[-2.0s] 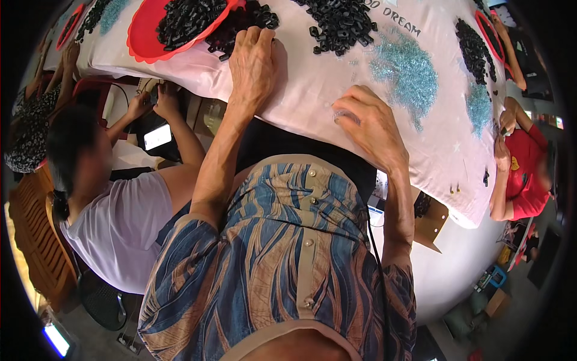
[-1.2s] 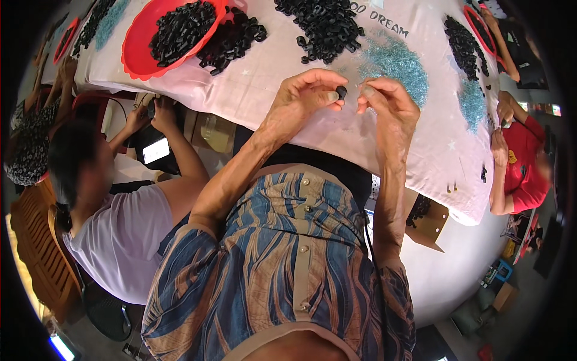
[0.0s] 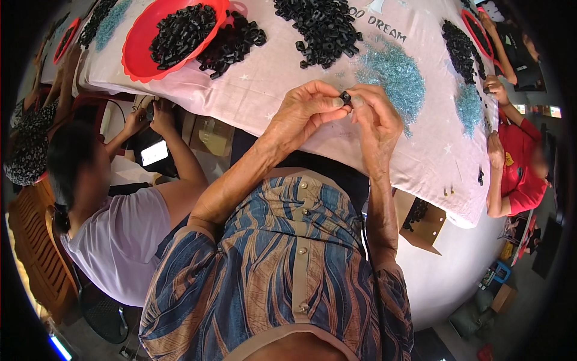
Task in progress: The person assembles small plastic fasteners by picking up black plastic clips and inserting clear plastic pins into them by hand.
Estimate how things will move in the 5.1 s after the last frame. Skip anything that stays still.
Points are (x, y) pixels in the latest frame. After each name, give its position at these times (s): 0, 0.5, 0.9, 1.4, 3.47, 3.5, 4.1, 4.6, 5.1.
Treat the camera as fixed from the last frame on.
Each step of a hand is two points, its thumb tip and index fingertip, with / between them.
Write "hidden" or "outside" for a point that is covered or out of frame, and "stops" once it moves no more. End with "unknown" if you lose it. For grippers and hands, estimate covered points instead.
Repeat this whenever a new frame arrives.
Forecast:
black plastic clip: (345, 97) (315, 72) (304, 72) (301, 71) (288, 69) (287, 68) (288, 67) (319, 73) (327, 80)
black plastic clip cap: hidden hidden hidden hidden hidden hidden (306, 57) (345, 72) (335, 77)
left hand: (335, 102)/(337, 94) (305, 76)/(311, 67) (293, 75)/(299, 68) (289, 75)/(296, 68) (277, 72)/(281, 65) (278, 72)/(281, 65) (280, 74)/(284, 64) (312, 79)/(316, 71) (321, 85)/(325, 77)
right hand: (354, 100)/(353, 92) (352, 137)/(350, 126) (351, 125)/(351, 121) (353, 129)/(355, 122) (308, 77)/(311, 74) (308, 77)/(311, 74) (311, 79)/(310, 70) (347, 78)/(345, 64) (342, 82)/(338, 69)

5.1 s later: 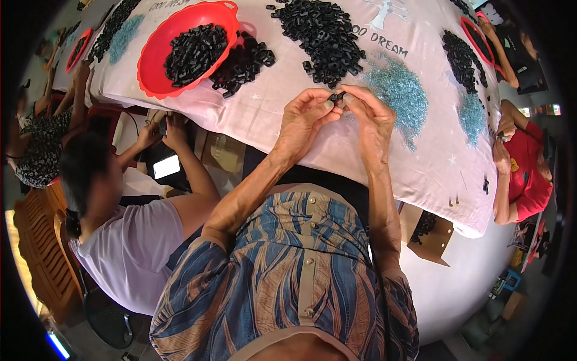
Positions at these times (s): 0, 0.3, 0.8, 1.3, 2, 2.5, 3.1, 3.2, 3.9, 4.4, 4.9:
black plastic clip: (333, 98) (334, 99) (334, 101) (336, 101) (339, 104) (339, 106) (340, 107) stops
black plastic clip cap: (341, 96) (340, 95) (339, 98) (342, 98) (342, 101) (341, 104) (341, 106) (341, 108) (344, 108) (341, 112) (344, 109)
left hand: (328, 104)/(331, 96) (329, 104)/(332, 95) (330, 106)/(333, 97) (332, 106)/(335, 98) (335, 106)/(338, 101) (336, 109)/(339, 103) (337, 109)/(341, 106) (338, 109)/(343, 106) (339, 111)/(343, 110) (335, 106)/(342, 107) (337, 108)/(344, 111)
right hand: (347, 100)/(343, 88) (346, 100)/(343, 89) (346, 101)/(346, 91) (350, 105)/(348, 91) (350, 105)/(348, 97) (349, 109)/(347, 97) (346, 116)/(346, 97) (346, 119)/(346, 99) (339, 124)/(348, 97) (338, 116)/(346, 103) (341, 117)/(347, 104)

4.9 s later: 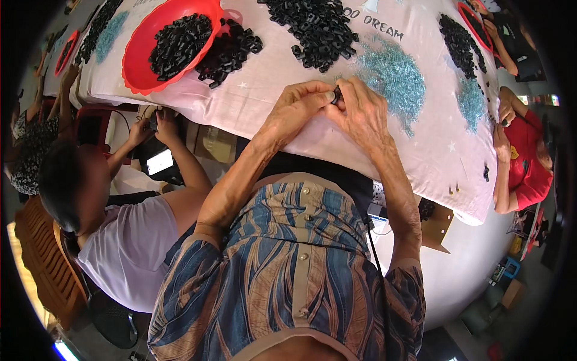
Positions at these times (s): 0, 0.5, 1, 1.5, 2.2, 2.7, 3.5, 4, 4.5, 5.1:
black plastic clip: (335, 95) (334, 98) (333, 100) (333, 102) (332, 99) (331, 100) (336, 99) (303, 73) hidden hidden
black plastic clip cap: (337, 94) (335, 97) (335, 99) (334, 102) (334, 97) (332, 99) (337, 98) (305, 72) hidden hidden
left hand: (329, 93)/(337, 96) (326, 102)/(335, 103) (326, 104)/(333, 104) (327, 102)/(334, 104) (321, 86)/(329, 93) (318, 84)/(325, 92) (327, 96)/(327, 92) (297, 80)/(298, 72) (186, 31)/(184, 25) (283, 72)/(304, 61)
right hand: (334, 102)/(341, 89) (329, 107)/(340, 97) (330, 108)/(341, 98) (330, 108)/(340, 98) (321, 104)/(337, 93) (319, 108)/(334, 98) (328, 105)/(336, 90) (333, 101)/(344, 79) (334, 95)/(343, 82) (347, 85)/(354, 76)

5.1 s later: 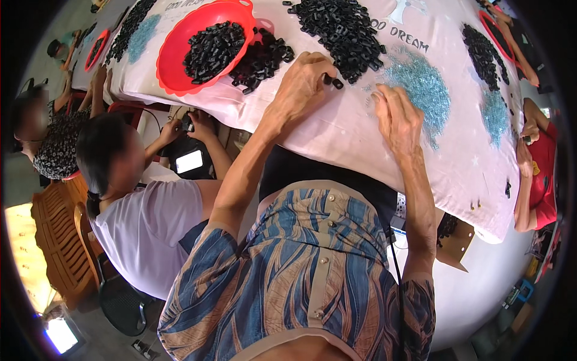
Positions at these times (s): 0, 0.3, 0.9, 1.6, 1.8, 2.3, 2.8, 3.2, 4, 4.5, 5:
black plastic clip: (326, 79) (327, 82) (324, 84) (334, 89) (342, 92) (355, 98) (351, 94) (331, 84) (313, 76) (317, 81) (317, 81)
clear plastic pin: hidden hidden (371, 96) (366, 105) (362, 87) (359, 90) (354, 93) hidden hidden hidden hidden
left hand: (313, 82)/(333, 72) (301, 87)/(312, 78) (320, 92)/(325, 84) (329, 98)/(335, 86) (338, 98)/(342, 90) (348, 103)/(350, 97) (341, 97)/(344, 92) (326, 90)/(330, 81) (310, 83)/(314, 70) (314, 86)/(319, 76) (315, 88)/(320, 75)
right hand: (374, 97)/(381, 88) (379, 94)/(386, 86) (377, 98)/(378, 96) (372, 106)/(374, 105) (366, 96)/(365, 91) (364, 90)/(363, 84) (358, 92)/(354, 91) (384, 80)/(382, 75) (386, 94)/(384, 90) (364, 84)/(357, 77) (359, 85)/(352, 75)

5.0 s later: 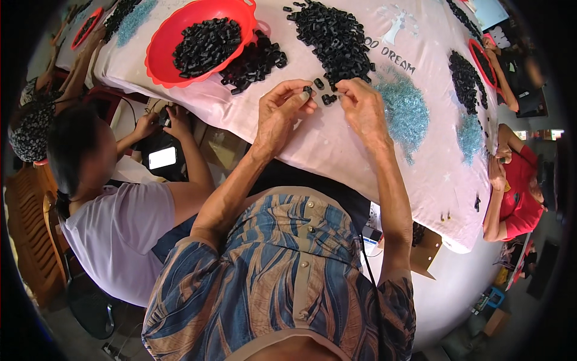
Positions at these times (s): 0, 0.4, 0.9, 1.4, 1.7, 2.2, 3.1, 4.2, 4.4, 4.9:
black plastic clip: (307, 90) (307, 91) (308, 91) (310, 95) (329, 94) (329, 96) (336, 102) stops
black plastic clip cap: (333, 97) (332, 98) (331, 100) (338, 89) (347, 86) (346, 89) (342, 95) stops
left hand: (305, 96)/(310, 85) (304, 96)/(310, 86) (306, 96)/(311, 86) (309, 97)/(315, 90) (326, 99)/(330, 92) (327, 100)/(331, 95) (331, 104)/(334, 100) stops
right hand: (345, 99)/(341, 88) (337, 105)/(332, 96) (336, 107)/(332, 97) (339, 95)/(337, 84) (350, 88)/(346, 78) (350, 90)/(346, 82) (349, 98)/(343, 89) (347, 102)/(343, 91) stops

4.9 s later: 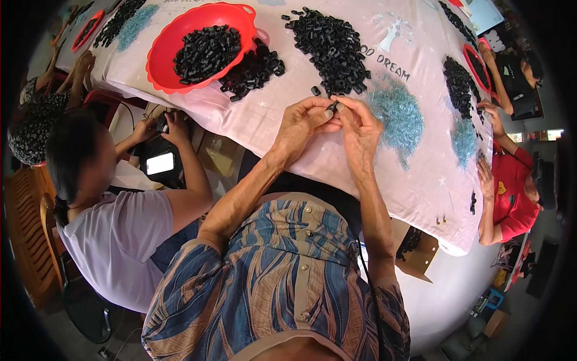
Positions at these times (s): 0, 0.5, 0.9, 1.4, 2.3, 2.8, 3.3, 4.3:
black plastic clip cap: (335, 105) (333, 105) (331, 105) (330, 110) (331, 114) (336, 111) (334, 110) (333, 117)
right hand: (342, 108)/(338, 99) (337, 113)/(336, 101) (329, 119)/(334, 98) stops

